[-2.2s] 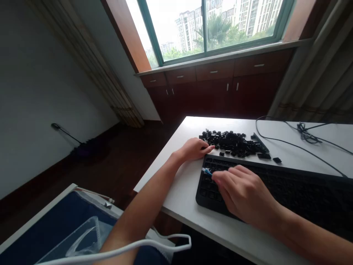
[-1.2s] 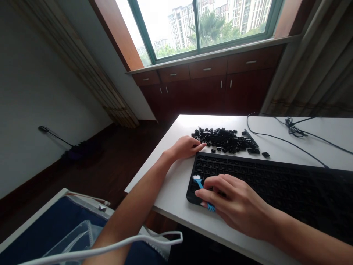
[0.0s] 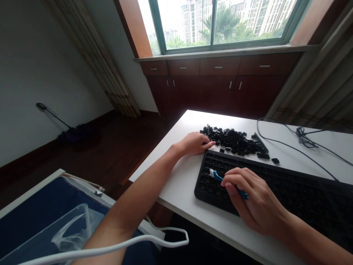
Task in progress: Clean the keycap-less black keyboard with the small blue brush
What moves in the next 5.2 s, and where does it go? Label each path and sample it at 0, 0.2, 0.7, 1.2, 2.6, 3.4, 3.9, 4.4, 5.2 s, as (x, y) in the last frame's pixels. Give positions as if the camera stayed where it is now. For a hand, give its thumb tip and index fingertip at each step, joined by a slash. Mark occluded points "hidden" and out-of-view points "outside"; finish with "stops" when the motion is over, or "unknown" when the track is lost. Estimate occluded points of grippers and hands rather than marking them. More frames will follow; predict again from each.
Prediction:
small blue brush: (222, 180) (223, 178) (222, 177) (221, 177) (217, 178) (211, 177) stops
right hand: (231, 188)/(226, 189) (233, 182)/(229, 186) (231, 183)/(226, 180) (229, 184)/(224, 178) (228, 188)/(220, 182) (228, 191)/(218, 184) (229, 189)/(216, 180) (228, 187)/(218, 179) (229, 189)/(220, 184)

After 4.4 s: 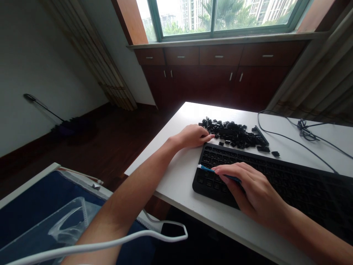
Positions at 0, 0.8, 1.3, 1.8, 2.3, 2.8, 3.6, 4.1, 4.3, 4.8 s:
small blue brush: (212, 172) (212, 172) (213, 172) (214, 171) (218, 171) (214, 168) (213, 168) (215, 169) (217, 169) (224, 168)
right hand: (227, 182)/(217, 174) (228, 184)/(219, 179) (231, 182)/(222, 176) (230, 182)/(221, 177) (230, 181)/(221, 175) (228, 182)/(218, 173) (228, 180)/(216, 173) (230, 181)/(219, 175) (230, 179)/(220, 173) (232, 183)/(226, 180)

